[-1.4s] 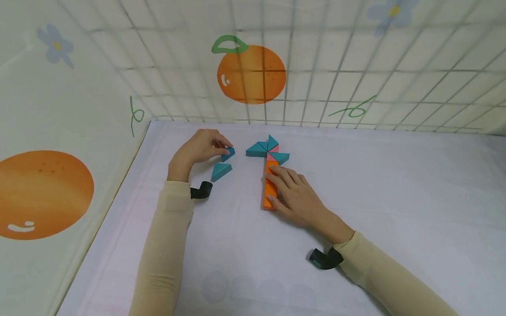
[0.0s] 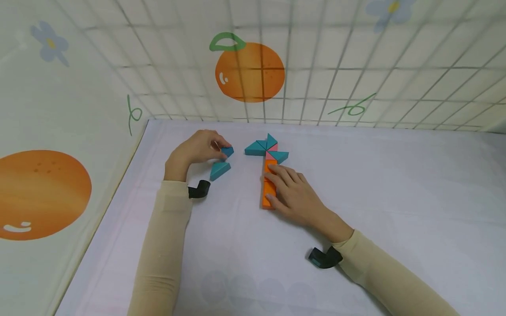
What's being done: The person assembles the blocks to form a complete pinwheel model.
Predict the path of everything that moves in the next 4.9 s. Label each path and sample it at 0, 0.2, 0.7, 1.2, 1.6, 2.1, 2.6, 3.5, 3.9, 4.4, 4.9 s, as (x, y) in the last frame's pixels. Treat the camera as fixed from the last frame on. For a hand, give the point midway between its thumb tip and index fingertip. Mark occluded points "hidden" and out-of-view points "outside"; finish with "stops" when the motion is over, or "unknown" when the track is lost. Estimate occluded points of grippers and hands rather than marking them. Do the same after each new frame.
small blue triangular block: (228, 152) (227, 153) (228, 155) (230, 155) (234, 155) (235, 160) (238, 159) (240, 162) (247, 162) (251, 160) (254, 159)
left hand: (227, 153) (227, 154) (227, 156) (228, 156) (235, 156) (232, 161) (233, 162) (234, 163) (240, 163) (247, 161) (250, 160)

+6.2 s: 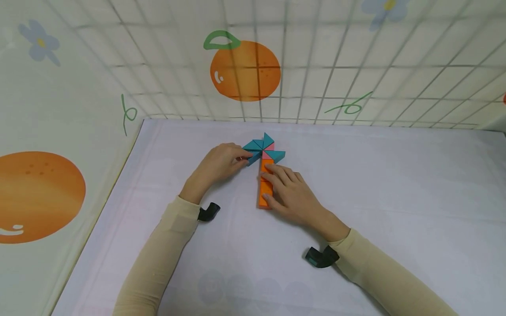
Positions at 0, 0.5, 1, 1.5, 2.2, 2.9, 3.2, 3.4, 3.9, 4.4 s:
teal triangular block: (215, 174) (215, 174) (215, 174) (215, 174) (215, 174) (215, 174) (215, 174) (216, 170) (218, 169) (226, 167)
left hand: (249, 160) (251, 160) (251, 159) (251, 160) (252, 160) (233, 149) (225, 160) (225, 167) (219, 164) (226, 164)

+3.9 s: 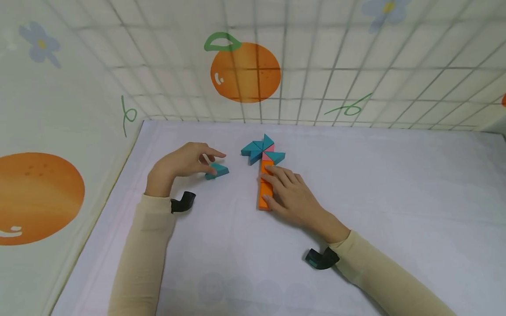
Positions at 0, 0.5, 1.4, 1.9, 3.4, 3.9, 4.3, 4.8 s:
teal triangular block: (218, 170) (226, 168) (234, 167) (247, 170) (256, 166) stops
left hand: (219, 166) (226, 166) (232, 171) (245, 174) (254, 168) stops

